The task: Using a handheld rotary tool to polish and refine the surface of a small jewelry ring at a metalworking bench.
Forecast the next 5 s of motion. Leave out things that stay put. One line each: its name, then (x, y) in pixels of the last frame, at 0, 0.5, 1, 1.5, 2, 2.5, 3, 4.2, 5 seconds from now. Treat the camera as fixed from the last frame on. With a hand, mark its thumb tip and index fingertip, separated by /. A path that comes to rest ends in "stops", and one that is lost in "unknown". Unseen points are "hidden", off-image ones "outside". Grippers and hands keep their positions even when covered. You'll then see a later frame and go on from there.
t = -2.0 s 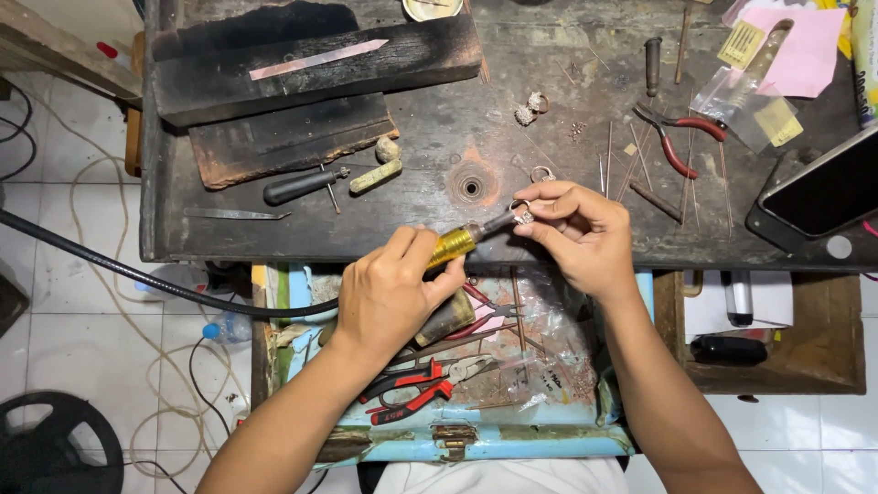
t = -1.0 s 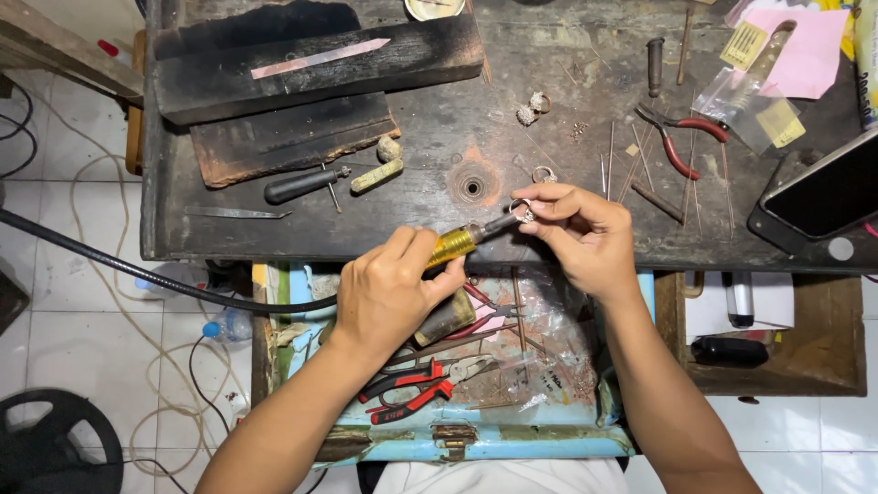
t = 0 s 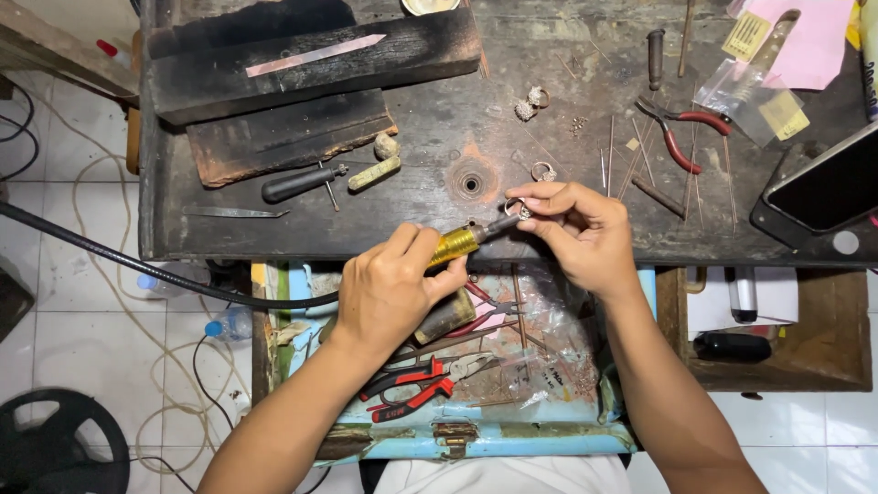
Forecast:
right hand: (521, 219)/(529, 211) (519, 219)/(530, 211) (522, 218)/(536, 217) (523, 218)/(535, 214) (530, 214)/(537, 204) (528, 217)/(539, 200) (526, 220)/(536, 204) (523, 220)/(529, 192) (520, 219)/(519, 190)

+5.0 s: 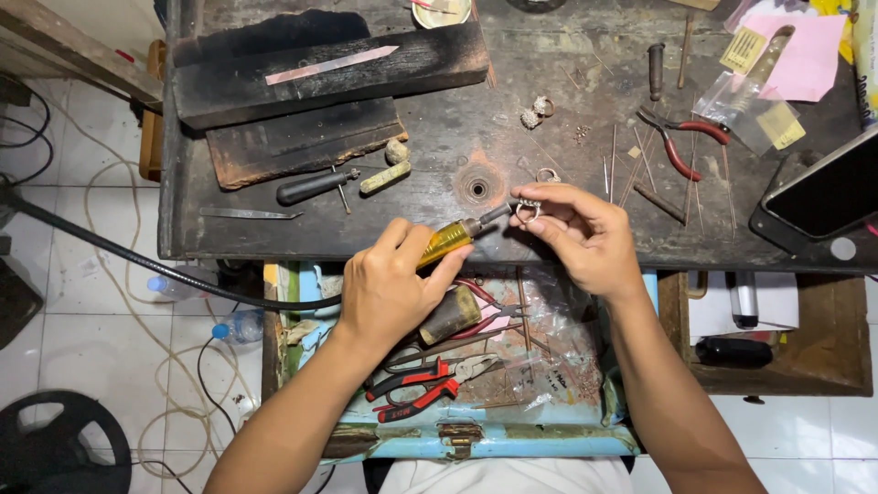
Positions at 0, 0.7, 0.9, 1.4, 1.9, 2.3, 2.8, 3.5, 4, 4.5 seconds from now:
right hand: (527, 222)/(526, 195) (526, 227)/(530, 198) (526, 227)/(529, 199) (525, 229)/(529, 201) (521, 232)/(526, 204) (522, 233)/(531, 201) (519, 235)/(529, 209) stops

